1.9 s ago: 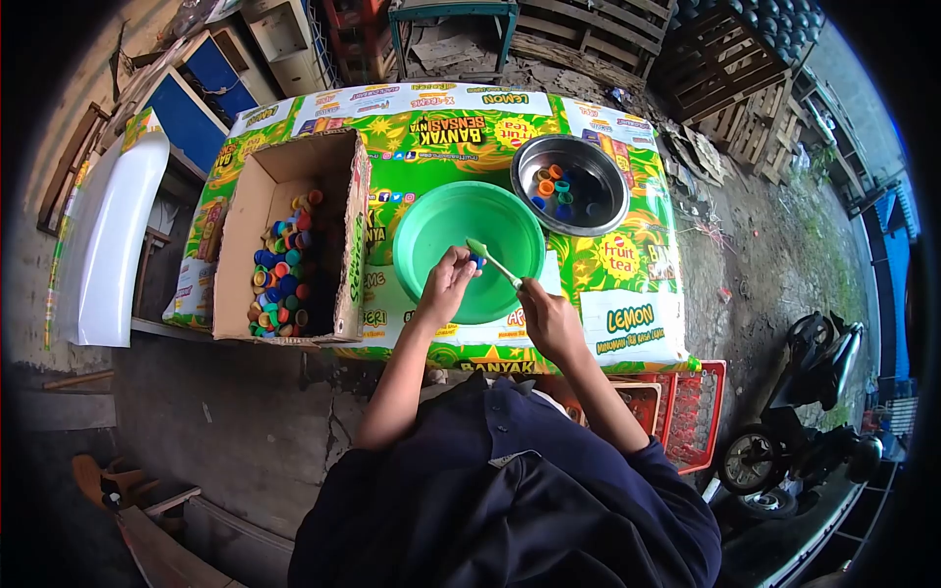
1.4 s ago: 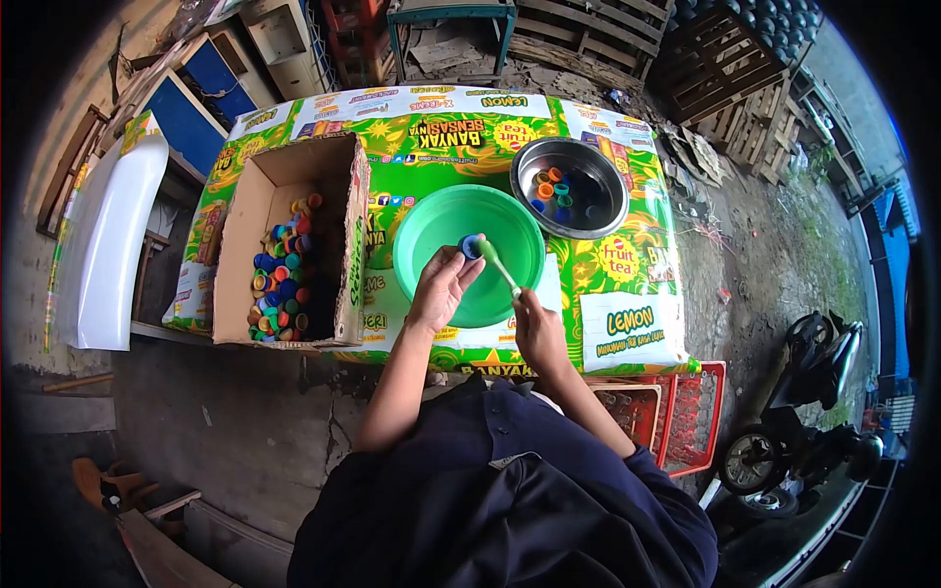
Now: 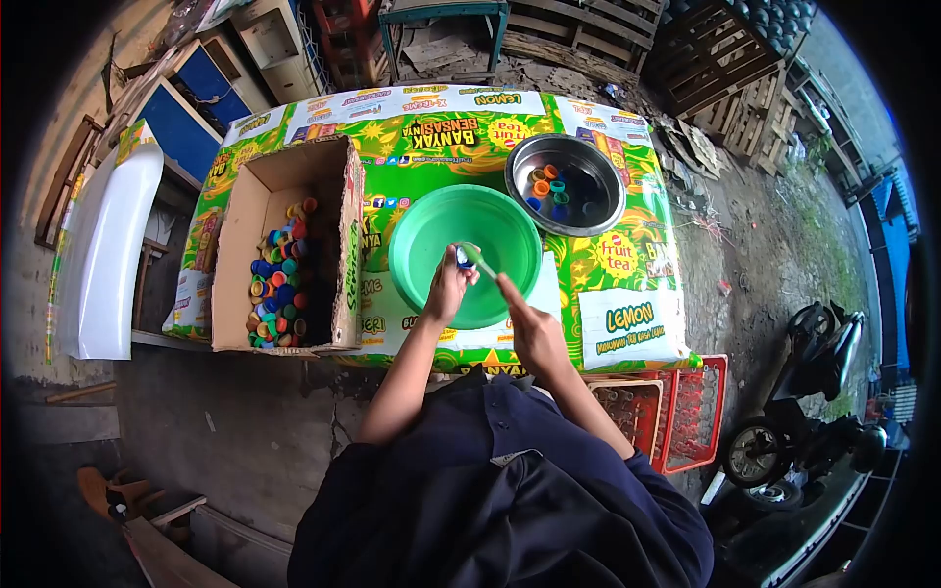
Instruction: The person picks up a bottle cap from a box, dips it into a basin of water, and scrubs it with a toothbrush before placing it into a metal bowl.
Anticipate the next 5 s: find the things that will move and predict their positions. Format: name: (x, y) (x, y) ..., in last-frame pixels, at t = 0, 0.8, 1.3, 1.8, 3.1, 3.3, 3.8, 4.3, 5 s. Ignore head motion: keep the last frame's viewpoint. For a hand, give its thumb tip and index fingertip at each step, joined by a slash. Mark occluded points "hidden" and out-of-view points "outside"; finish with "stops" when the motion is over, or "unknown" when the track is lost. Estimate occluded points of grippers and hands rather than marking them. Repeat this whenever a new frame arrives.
green and white toothbrush: (493, 275) (515, 265) (521, 256) (558, 247) (483, 264) (478, 263) (530, 253) (554, 275) (527, 269)
blue bottle cap: (463, 259) (481, 242) (473, 250) (467, 244) hidden hidden hidden hidden hidden
blue bottle cap: hidden hidden hidden hidden hidden hidden (444, 258) (466, 280) (472, 262)
left hand: (445, 245)/(476, 251) (474, 247)/(479, 233) (477, 262)/(467, 239) (469, 255)/(470, 234) (307, 295)/(307, 268) (309, 286)/(306, 262) (451, 274)/(445, 249) (463, 292)/(468, 272) (479, 277)/(458, 232)
right hand: (515, 309)/(510, 272) (531, 300)/(532, 260) (536, 290)/(529, 257) (577, 292)/(569, 257) (494, 304)/(495, 274) (488, 303)/(489, 275) (528, 294)/(534, 268) (549, 314)/(559, 292) (535, 303)/(534, 286)

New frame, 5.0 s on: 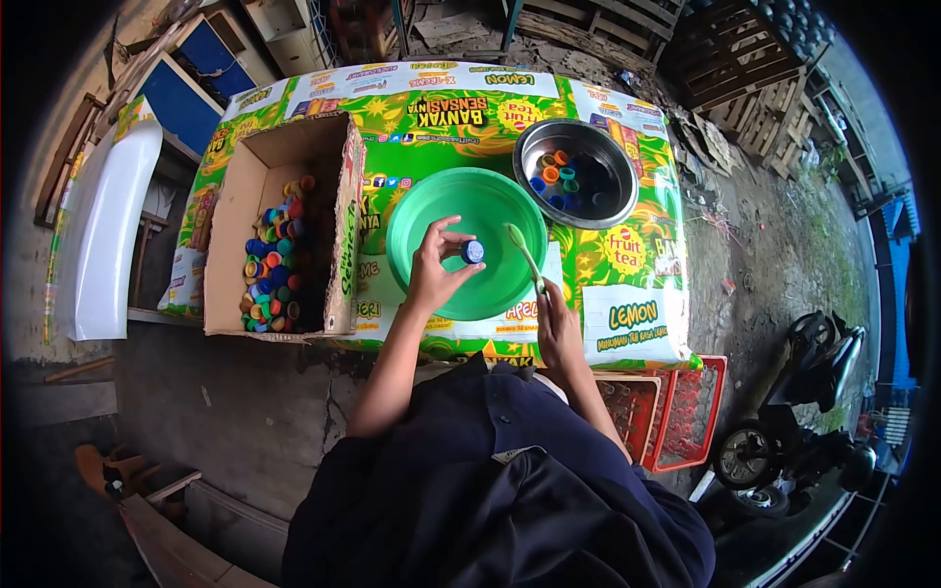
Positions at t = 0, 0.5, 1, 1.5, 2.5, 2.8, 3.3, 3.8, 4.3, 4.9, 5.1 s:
green and white toothbrush: (531, 262) (524, 252) (518, 265) (501, 262) (501, 230) (467, 276) (472, 270) (483, 260) (498, 257) (512, 238) (528, 224)
blue bottle cap: (473, 251) (471, 246) (467, 244) (468, 250) (461, 248) (450, 237) (456, 236) (466, 223) (469, 230) (459, 239) (465, 242)
left hand: (480, 267)/(460, 219) (481, 261)/(451, 207) (480, 259)/(444, 203) (477, 265)/(447, 206) (466, 258)/(464, 237) (434, 223)/(456, 241) (436, 219)/(465, 241) (447, 224)/(469, 215) (468, 243)/(460, 218) (440, 227)/(468, 234) (450, 225)/(477, 245)
right hand: (537, 299)/(537, 280) (531, 285)/(534, 263) (526, 302)/(530, 278) (510, 298)/(514, 273) (490, 262)/(493, 251) (489, 311)/(486, 273) (499, 311)/(488, 277) (498, 305)/(495, 265) (514, 298)/(510, 257) (523, 281)/(522, 241) (535, 264)/(537, 224)

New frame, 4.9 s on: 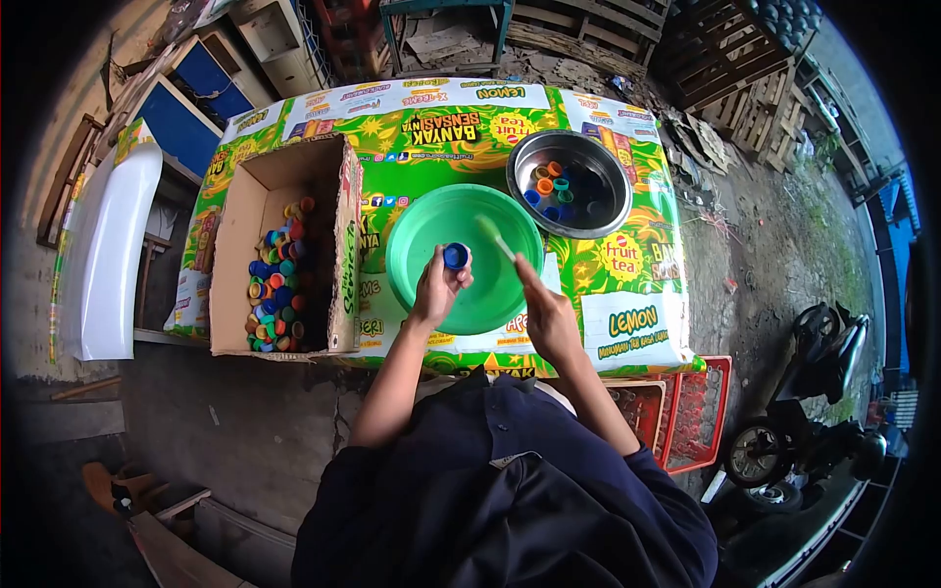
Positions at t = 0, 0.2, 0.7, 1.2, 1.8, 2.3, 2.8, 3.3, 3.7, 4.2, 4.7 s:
green and white toothbrush: (507, 253) (522, 238) (545, 199) (516, 208) (550, 251) (572, 281) (562, 280) (553, 281) (493, 299) (488, 299) (505, 276)
blue bottle cap: (456, 256) (462, 259) (535, 223) hidden hidden hidden hidden hidden hidden hidden hidden
blue bottle cap: hidden hidden hidden hidden (378, 251) (474, 282) (469, 274) (456, 236) (471, 270) (461, 266) (470, 268)
left hand: (436, 245)/(465, 250) (446, 243)/(474, 261) (445, 265)/(463, 262) (315, 295)/(310, 267) (385, 261)/(369, 220) (474, 294)/(471, 232) (474, 289)/(472, 247) (462, 250)/(455, 199) (477, 285)/(449, 233) (471, 278)/(435, 236) (478, 283)/(444, 235)
right hand: (520, 294)/(517, 255) (530, 277)/(531, 237) (527, 233)/(540, 224) (508, 249)/(522, 218) (536, 290)/(548, 273) (558, 318)/(572, 299) (551, 315)/(561, 290) (540, 319)/(554, 295) (511, 323)/(518, 321) (505, 325)/(513, 322) (516, 307)/(523, 305)

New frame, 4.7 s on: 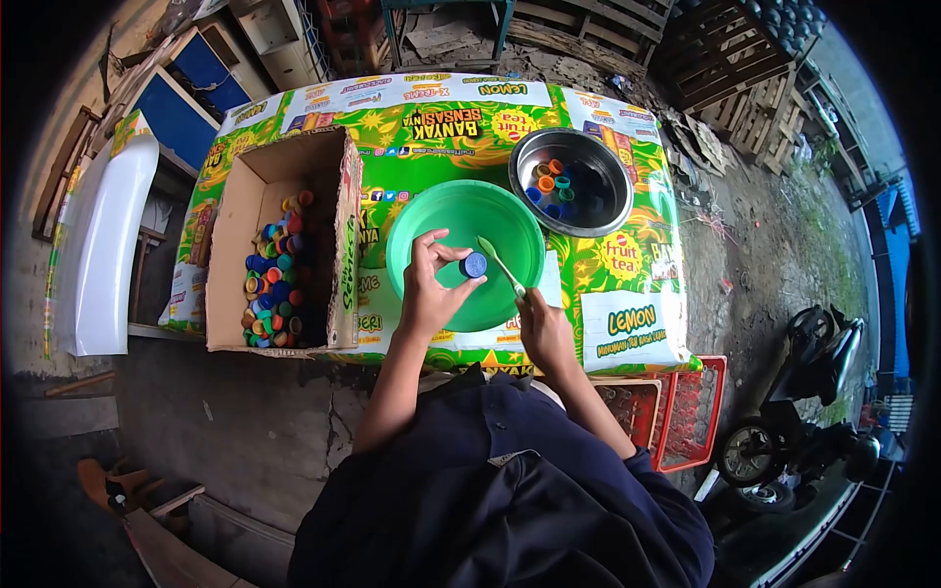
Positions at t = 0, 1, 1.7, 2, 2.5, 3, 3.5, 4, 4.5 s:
green and white toothbrush: (507, 273) (505, 280) (501, 280) (494, 287) (510, 281) (511, 272) (481, 252) (513, 203) (509, 238)
blue bottle cap: (473, 265) (467, 262) (455, 263) (458, 254) (472, 256) (480, 263) (490, 275) hidden hidden
left hand: (481, 280)/(448, 231) (456, 260)/(469, 251) (437, 251)/(472, 262) (444, 251)/(467, 249) (464, 256)/(473, 241) (459, 250)/(490, 262) (468, 281)/(482, 274) (294, 269)/(290, 253) (296, 250)/(287, 238)
right hand: (518, 305)/(525, 302) (512, 316)/(518, 311) (515, 308)/(522, 302) (509, 318)/(517, 314) (526, 307)/(531, 306) (533, 291)/(539, 287) (484, 289)/(491, 260) (512, 245)/(527, 215) (500, 278)/(514, 258)

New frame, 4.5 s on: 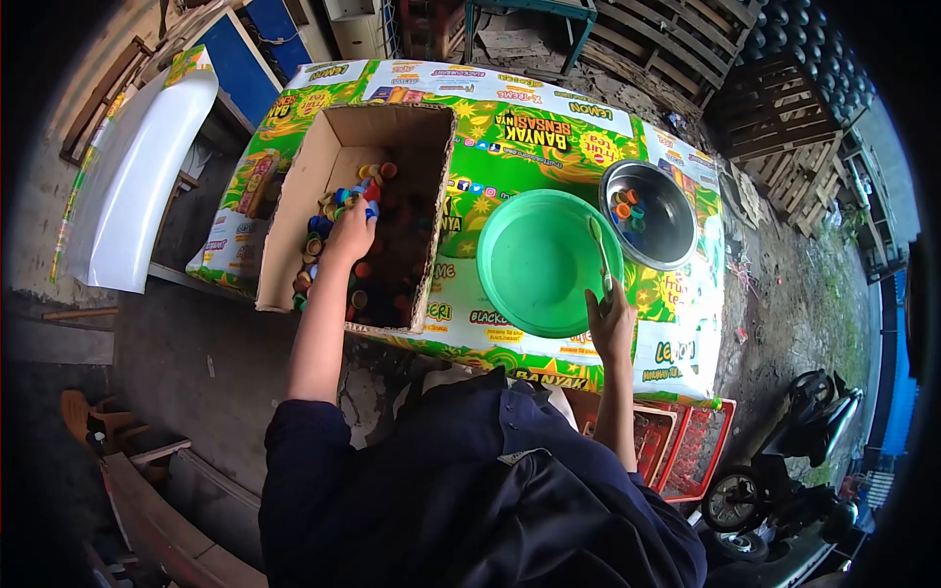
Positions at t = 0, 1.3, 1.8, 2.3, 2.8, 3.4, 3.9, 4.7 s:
green and white toothbrush: (603, 257) (630, 305) (626, 306) (638, 306) (631, 290) (606, 288) (594, 301) (604, 288)
blue bottle cap: (369, 210) (545, 289) (580, 250) (565, 261) (573, 268) (571, 276) (578, 280) (572, 264)
left hand: (374, 221)/(365, 207) (540, 296)/(554, 258) (585, 265)/(590, 217) (568, 277)/(569, 226) (578, 281)/(562, 218) (576, 285)/(544, 225) (582, 286)/(558, 224) (578, 274)/(551, 234)
right hand: (588, 292)/(603, 276) (620, 336)/(631, 316) (617, 337)/(628, 315) (626, 340)/(638, 316) (633, 325)/(639, 294) (611, 327)/(618, 292) (608, 331)/(612, 300) (610, 323)/(615, 290)

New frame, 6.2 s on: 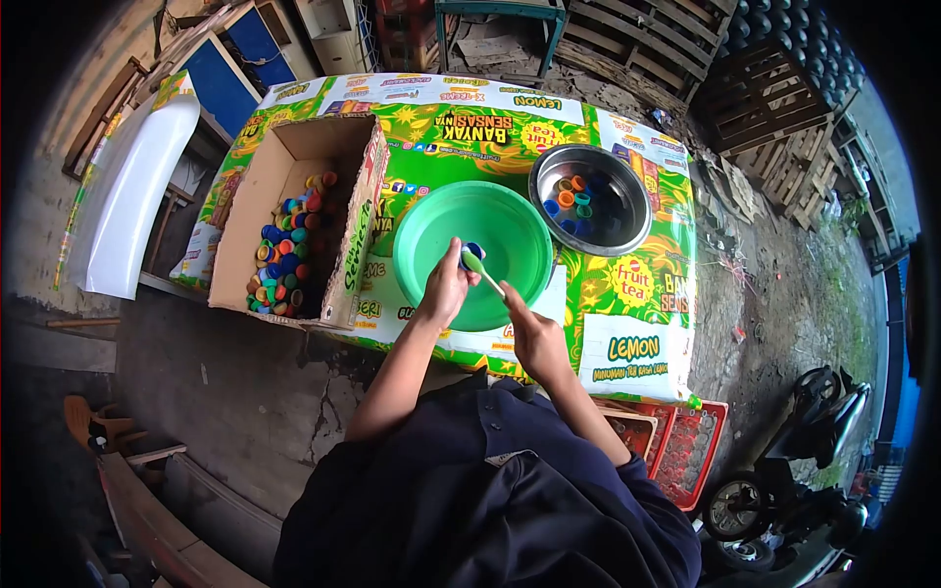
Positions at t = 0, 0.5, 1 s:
green and white toothbrush: (493, 282) (507, 257) (615, 179)
blue bottle cap: (473, 254) (482, 269) (597, 200)
left hand: (457, 241)/(480, 258) (468, 252)/(490, 270) (344, 240)/(367, 232)
right hand: (512, 314)/(507, 282) (489, 303)/(510, 256) (589, 209)/(623, 190)

